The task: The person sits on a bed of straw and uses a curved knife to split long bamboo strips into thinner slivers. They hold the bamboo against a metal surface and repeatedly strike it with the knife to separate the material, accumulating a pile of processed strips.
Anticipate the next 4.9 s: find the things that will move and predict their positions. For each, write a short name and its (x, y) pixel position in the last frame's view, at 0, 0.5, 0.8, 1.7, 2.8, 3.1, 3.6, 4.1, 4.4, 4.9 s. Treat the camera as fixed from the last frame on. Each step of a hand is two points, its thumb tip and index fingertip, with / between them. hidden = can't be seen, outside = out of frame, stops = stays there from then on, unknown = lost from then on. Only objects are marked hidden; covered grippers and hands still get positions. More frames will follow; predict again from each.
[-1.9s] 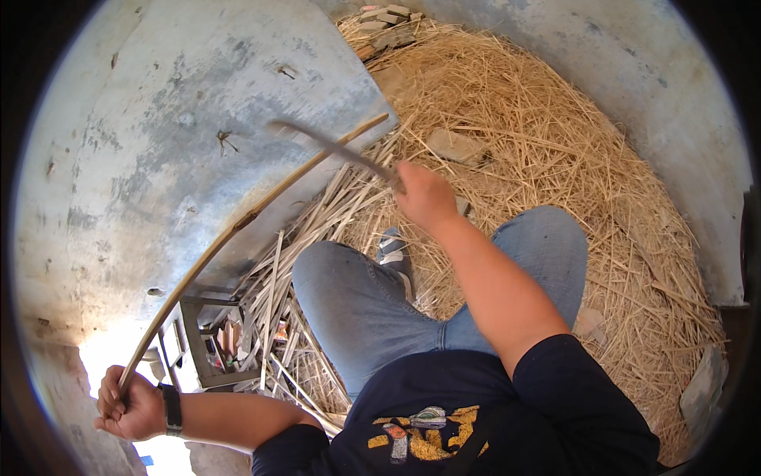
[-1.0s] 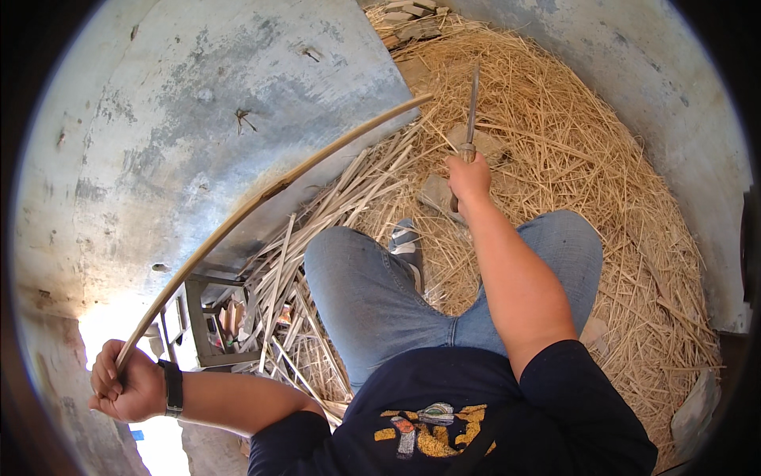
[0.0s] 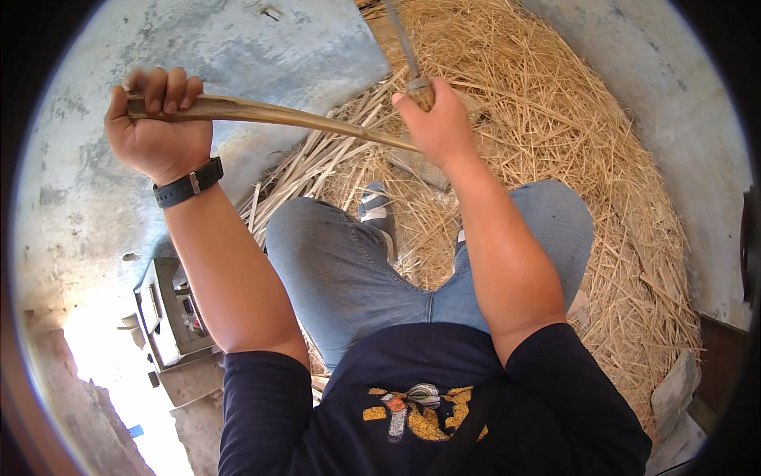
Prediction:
long bamboo strip: (283, 117) (290, 101) (293, 97) (287, 102) (272, 98) (281, 93) (292, 106) (295, 109) (306, 105) (307, 105)
long curved knife: (413, 65) (374, 123) (367, 126) (357, 119) (352, 114) (346, 112) (358, 121) (360, 127) (375, 124) (376, 128)
left hand: (117, 97)/(140, 78) (135, 61)/(155, 67) (136, 55)/(156, 62) (125, 74)/(144, 78) (130, 64)/(156, 53) (133, 57)/(159, 45) (130, 75)/(149, 65) (129, 74)/(148, 63) (131, 65)/(152, 55) (133, 61)/(154, 49)
right hand: (395, 99)/(412, 96) (378, 173)/(389, 149) (375, 175)/(379, 156) (376, 176)/(379, 157) (383, 179)/(380, 150) (378, 176)/(373, 151) (374, 177)/(376, 157) (372, 180)/(381, 167) (378, 176)/(387, 159) (378, 178)/(387, 166)

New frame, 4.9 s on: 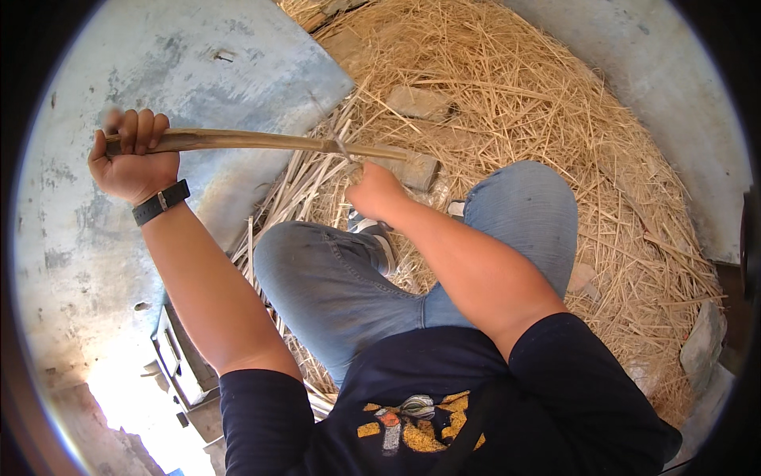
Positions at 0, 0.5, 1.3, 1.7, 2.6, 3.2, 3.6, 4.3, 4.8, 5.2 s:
long curved knife: (340, 145) (332, 150) (337, 144) (330, 143) (328, 140) (303, 138) (326, 140) (304, 143) (320, 143) (343, 147)
left hand: (101, 136)/(116, 122) (104, 133)/(119, 122) (101, 132)/(117, 125) (100, 134)/(116, 128) (100, 133)/(116, 129) (100, 127)/(117, 125) (104, 112)/(118, 112) (105, 118)/(119, 117) (110, 131)/(120, 128) (111, 125)/(119, 121)
right hand: (350, 193)/(359, 179) (343, 196)/(352, 181) (344, 190)/(357, 178) (342, 189)/(353, 178) (340, 191)/(356, 173) (329, 195)/(340, 168) (342, 193)/(351, 175) (330, 195)/(340, 161) (337, 198)/(345, 180) (354, 197)/(367, 184)

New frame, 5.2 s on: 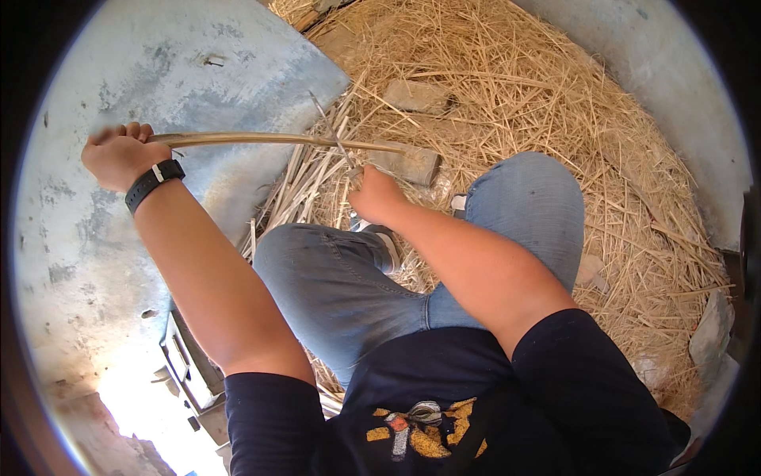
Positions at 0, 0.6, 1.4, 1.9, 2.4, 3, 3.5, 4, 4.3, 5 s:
long curved knife: (340, 145) (313, 141) (316, 138) (304, 137) (305, 137) (306, 135) (305, 136) (295, 148) (363, 151) (334, 148)
left hand: (102, 140)/(110, 135) (100, 140)/(109, 133) (94, 133)/(109, 131) (82, 158)/(98, 151) (84, 164)/(99, 156) (83, 161)/(99, 152) (84, 163)/(100, 156) (85, 171)/(99, 164) (90, 150)/(103, 145) (92, 155)/(104, 147)
right hand: (353, 196)/(366, 181) (330, 195)/(341, 178) (331, 194)/(345, 179) (329, 189)/(341, 165) (330, 187)/(341, 167) (331, 187)/(341, 166) (331, 190)/(341, 168) (333, 196)/(338, 178) (365, 191)/(371, 183) (348, 197)/(356, 184)

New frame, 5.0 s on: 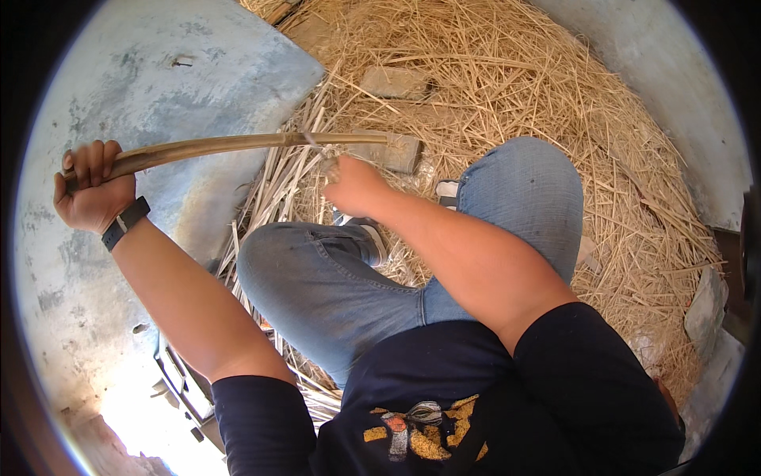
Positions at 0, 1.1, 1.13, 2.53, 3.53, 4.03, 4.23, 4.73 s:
long bamboo strip: (232, 143) (229, 136) (230, 132) (232, 142) (229, 150) (230, 149) (229, 159) (223, 161)
long curved knife: (312, 140) (287, 134) (295, 132) (277, 143) (289, 144) (308, 133) (309, 143) (288, 144)
left hand: (61, 177)/(71, 166) (57, 163)/(71, 152) (60, 159)/(73, 149) (73, 173)/(76, 173) (69, 185)/(78, 186) (60, 198)/(75, 201) (65, 211)/(79, 214) (64, 216)/(82, 215)
right hand: (329, 192)/(337, 177) (324, 192)/(331, 172) (333, 189)/(340, 174) (318, 195)/(321, 179) (318, 193)/(322, 179) (323, 183)/(330, 174) (328, 183)/(337, 175) (316, 188)/(320, 175)

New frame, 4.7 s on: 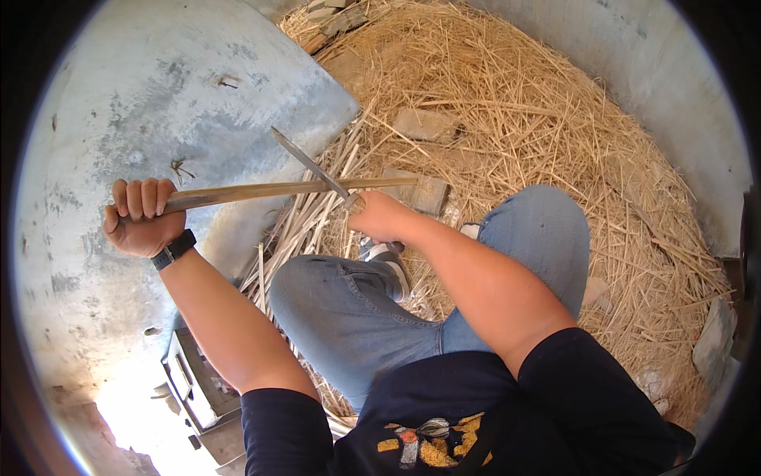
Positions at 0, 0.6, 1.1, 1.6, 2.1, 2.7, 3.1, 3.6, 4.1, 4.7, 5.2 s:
long bamboo strip: (270, 189) (279, 189) (289, 175) (306, 156) (307, 149) (258, 194) (238, 197) (209, 215) (200, 254) (228, 220) (250, 182)
long curved knife: (328, 180) (334, 176) (338, 176) (355, 166) (363, 166) (356, 184) (359, 179) (369, 189) (334, 194) (332, 189) (329, 177)
left hand: (105, 211)/(123, 214) (102, 212)/(124, 217) (99, 185)/(120, 196) (103, 140)/(123, 157) (106, 129)/(126, 149) (108, 229)/(129, 234) (111, 228)/(131, 232) (115, 238)/(136, 238) (132, 267)/(153, 263) (118, 250)/(138, 250) (104, 194)/(127, 201)
right hand: (353, 224)/(355, 211) (350, 218)/(359, 205) (342, 216)/(350, 214) (344, 202)/(350, 204) (359, 206)/(365, 207) (352, 219)/(360, 215) (364, 220)/(375, 210) (377, 231)/(392, 216) (347, 238)/(365, 219) (356, 234)/(366, 206) (359, 212)/(372, 193)

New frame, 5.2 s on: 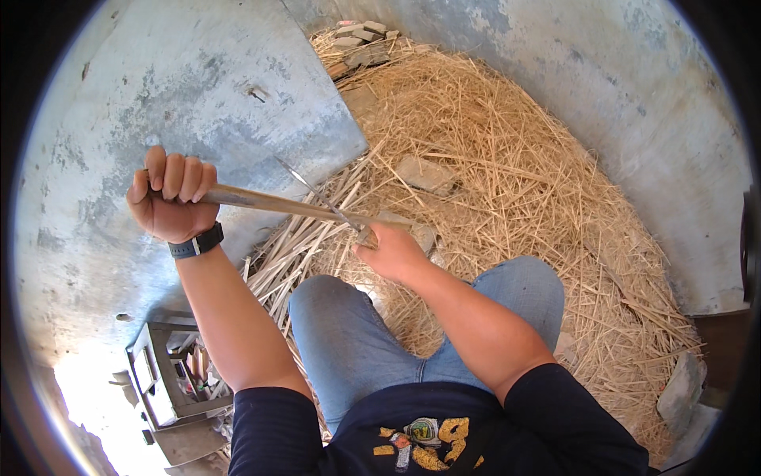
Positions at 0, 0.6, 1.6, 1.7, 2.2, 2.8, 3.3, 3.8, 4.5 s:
long bamboo strip: (279, 205) (276, 189) (292, 190) (290, 191) (288, 192) (295, 187) (290, 201) (284, 203) (279, 211)
long curved knife: (337, 211) (330, 199) (363, 214) (386, 220) (356, 205) (387, 214) (332, 207) (337, 218) (384, 231)
left hand: (133, 174)/(154, 188) (146, 139)/(162, 157) (143, 137)/(156, 154) (143, 139)/(156, 156) (143, 139)/(159, 156) (150, 129)/(164, 149) (134, 161)/(149, 176) (128, 169)/(142, 183) (132, 183)/(143, 195)
right hand: (359, 249)/(372, 233) (354, 242)/(367, 217) (368, 250)/(376, 235) (383, 251)/(393, 240) (361, 250)/(370, 239) (386, 250)/(394, 242) (361, 251)/(360, 235) (363, 260)/(366, 244) (382, 264)/(394, 257)

